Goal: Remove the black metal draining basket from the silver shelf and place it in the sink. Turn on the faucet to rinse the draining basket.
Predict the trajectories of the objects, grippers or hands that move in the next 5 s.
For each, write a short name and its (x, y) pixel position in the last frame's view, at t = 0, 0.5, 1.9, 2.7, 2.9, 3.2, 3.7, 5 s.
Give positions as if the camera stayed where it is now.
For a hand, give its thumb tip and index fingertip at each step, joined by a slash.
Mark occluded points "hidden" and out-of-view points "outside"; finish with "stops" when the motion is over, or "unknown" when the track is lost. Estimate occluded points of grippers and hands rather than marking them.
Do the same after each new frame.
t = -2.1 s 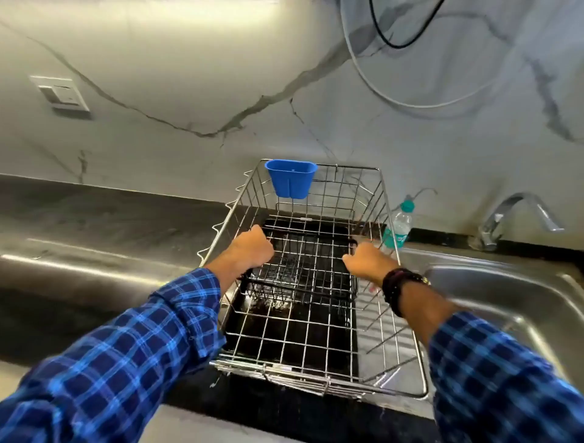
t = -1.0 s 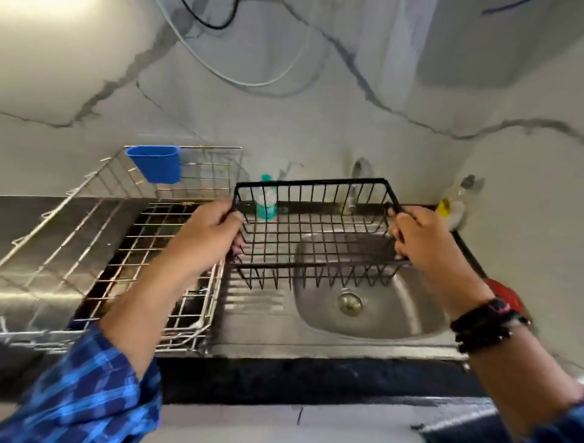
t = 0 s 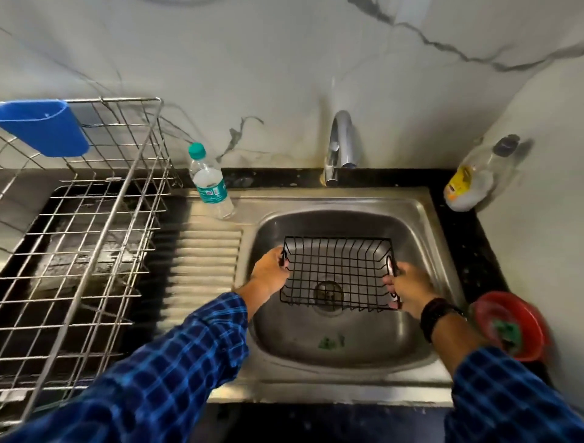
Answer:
black wire draining basket: (338, 273) (335, 270) (343, 265) (352, 260) (360, 251) (382, 233) (355, 216) (378, 206)
left hand: (283, 274)/(289, 267) (287, 272)/(291, 255) (305, 193)/(309, 175) (317, 275)/(309, 276) (325, 251)/(318, 260) (319, 212)/(330, 228) (294, 204)/(305, 222) (307, 200)/(316, 204)
right hand: (392, 280)/(392, 262) (379, 268)/(385, 257) (418, 295)/(417, 283) (415, 305)/(412, 292) (410, 283)/(403, 270) (341, 230)/(376, 213) (353, 210)/(352, 215) (312, 248)/(322, 227)

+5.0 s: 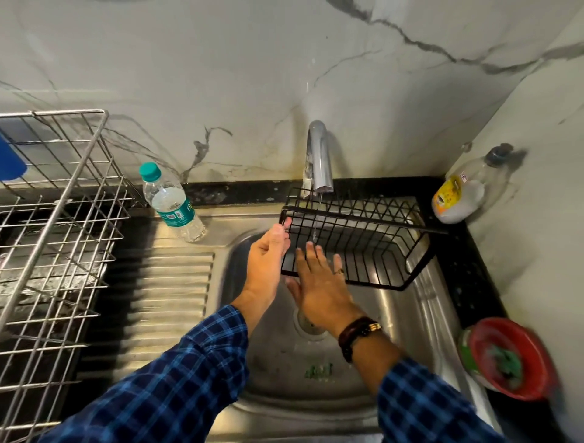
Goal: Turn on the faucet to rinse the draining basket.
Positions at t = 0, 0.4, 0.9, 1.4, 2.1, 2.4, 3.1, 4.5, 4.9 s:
black wire draining basket: (358, 240) (351, 254) (331, 264) (324, 258) (312, 234) (307, 229) (325, 260) (298, 243) (300, 229)
left hand: (279, 226)/(293, 226) (287, 234)/(300, 243) (283, 244)/(295, 250) (331, 246)/(318, 242) (296, 217)/(300, 238) (311, 235)/(306, 241) (275, 206)/(271, 201) (242, 234)/(240, 216) (225, 217)/(253, 221)
right hand: (289, 276)/(301, 249) (340, 197)/(347, 201) (335, 211)/(338, 223) (330, 220)/(333, 223) (377, 195)/(358, 209) (348, 171)/(339, 206) (321, 207)/(311, 215) (337, 211)/(351, 194) (365, 204)/(361, 208)

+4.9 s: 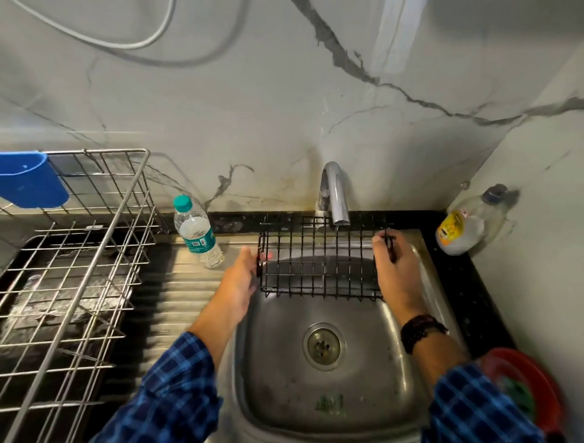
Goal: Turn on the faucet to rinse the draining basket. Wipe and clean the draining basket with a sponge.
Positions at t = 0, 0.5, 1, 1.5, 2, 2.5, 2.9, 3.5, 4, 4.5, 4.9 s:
black wire draining basket: (323, 258) (335, 254) (338, 246) (333, 258) (330, 255) (351, 257) (335, 251) (341, 262) (345, 271) (370, 305) (377, 321)
small green sponge: (518, 395) (518, 395) (518, 395) (518, 395) (518, 395) (518, 395) (518, 395) (487, 342) (458, 292) (336, 291) (357, 324)
left hand: (248, 245)/(272, 250) (286, 228)/(291, 250) (290, 235)/(298, 248) (286, 251)/(287, 229) (280, 269)/(268, 270) (285, 281)/(296, 265) (274, 292)/(271, 276) unknown
right hand: (377, 236)/(372, 240) (361, 226)/(393, 214) (318, 256)/(324, 227) (386, 229)/(379, 233) (390, 252)/(392, 247) (296, 267)/(300, 234) (361, 293)/(354, 277) (494, 388)/(496, 376) (457, 297)/(454, 287) (342, 288)/(338, 286) (368, 322)/(362, 320)

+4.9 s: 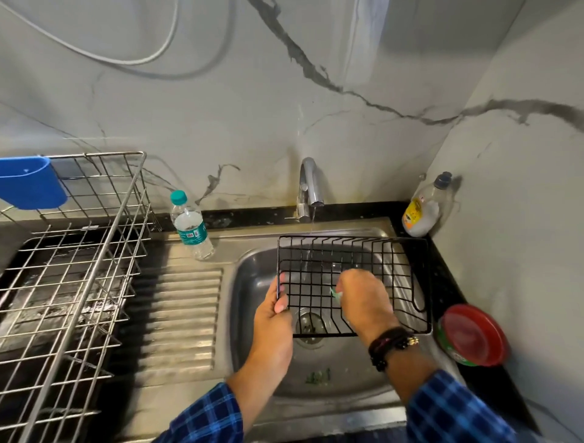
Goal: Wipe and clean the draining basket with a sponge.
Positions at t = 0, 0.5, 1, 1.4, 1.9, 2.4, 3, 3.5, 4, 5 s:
black wire draining basket: (352, 286) (345, 274) (355, 274) (361, 271) (372, 268) (365, 267) (368, 260) (352, 255) (350, 255) (363, 250)
small green sponge: (336, 292) (343, 300) (361, 302) (326, 299) (338, 244) (367, 227) (303, 241) (377, 244) (377, 242) (341, 283)
left hand: (287, 323)/(292, 292) (279, 301)/(280, 266) (288, 297)/(289, 262) (292, 295)/(291, 258) (304, 301)/(315, 284) (299, 303)/(309, 267) (301, 293)/(308, 259) (292, 289)/(288, 252) (289, 291)/(292, 253) (293, 291)/(297, 266)
right hand: (344, 289)/(340, 288) (349, 288)/(347, 288) (366, 288)/(365, 282) (330, 288)/(328, 287) (333, 239)/(330, 237) (363, 237)/(363, 236) (309, 240)/(305, 233) (387, 243)/(385, 236) (385, 240)/(382, 235) (333, 275)/(332, 277)

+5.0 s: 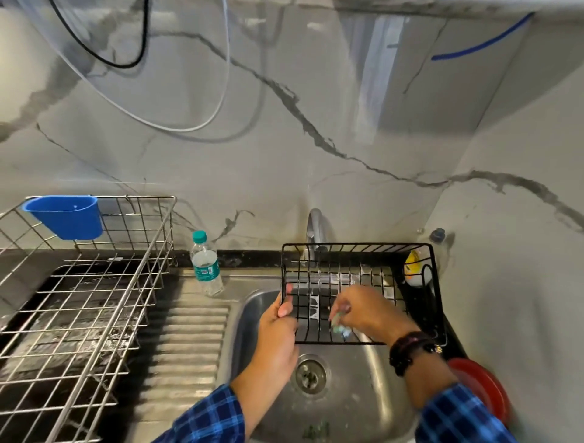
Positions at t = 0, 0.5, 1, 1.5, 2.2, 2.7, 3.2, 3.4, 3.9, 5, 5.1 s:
black wire draining basket: (360, 293) (376, 300) (379, 316) (380, 320) (357, 334) (389, 320) (383, 304) (381, 303) (369, 283) (334, 266) (336, 266)
small green sponge: (339, 324) (325, 278) (358, 287) (373, 285) (401, 275) (310, 295) (325, 330) (332, 346) hidden (401, 238) (401, 228)
left hand: (296, 328)/(300, 304) (306, 333)/(319, 311) (310, 374)/(314, 347) (310, 363)/(308, 345) (304, 361)/(311, 347) (317, 364)/(316, 342) (320, 350)/(324, 319) (316, 343)/(315, 323) (298, 315)/(301, 289) (273, 287)/(276, 290) (271, 288)/(269, 299)
right hand: (333, 317)/(331, 319) (321, 275)/(317, 272) (356, 290)/(356, 283) (371, 286)/(364, 279) (400, 278)/(408, 267) (314, 299)/(312, 295) (322, 342)/(322, 344) (342, 346)/(336, 339) (345, 302)/(340, 300) (402, 238)/(411, 224) (404, 224)/(407, 211)

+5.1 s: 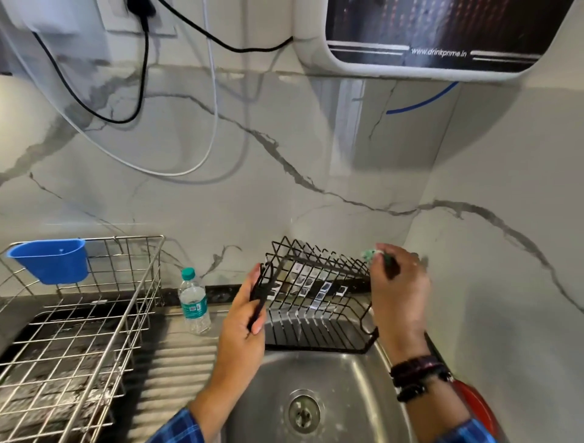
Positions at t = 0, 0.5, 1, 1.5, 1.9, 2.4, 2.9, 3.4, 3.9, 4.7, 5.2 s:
black wire draining basket: (319, 294) (317, 313) (329, 322) (325, 368) (319, 340) (312, 337) (311, 357) (309, 330) (306, 328) (308, 348) (306, 335)
small green sponge: (373, 256) (358, 278) (318, 280) (345, 335) (338, 334) (331, 332) (324, 330) (280, 349) (290, 343) (299, 293) (332, 297)
left hand: (260, 319)/(259, 330) (249, 331)/(270, 321) (287, 337)/(283, 356) (298, 335)/(292, 347) (278, 328)/(295, 308) (276, 305)/(295, 311) (249, 330)/(266, 344) (239, 323)/(251, 331) (237, 321)/(247, 329) (257, 309)/(273, 332) (261, 310)/(276, 334)
right hand: (375, 252)/(377, 241) (364, 281)/(366, 290) (325, 272)/(320, 271) (331, 307)/(327, 319) (323, 303)/(324, 326) (310, 315)/(308, 327) (319, 329)/(316, 326) (283, 355)/(276, 353) (294, 370)/(286, 363) (299, 291)/(296, 289) (343, 284)/(337, 292)

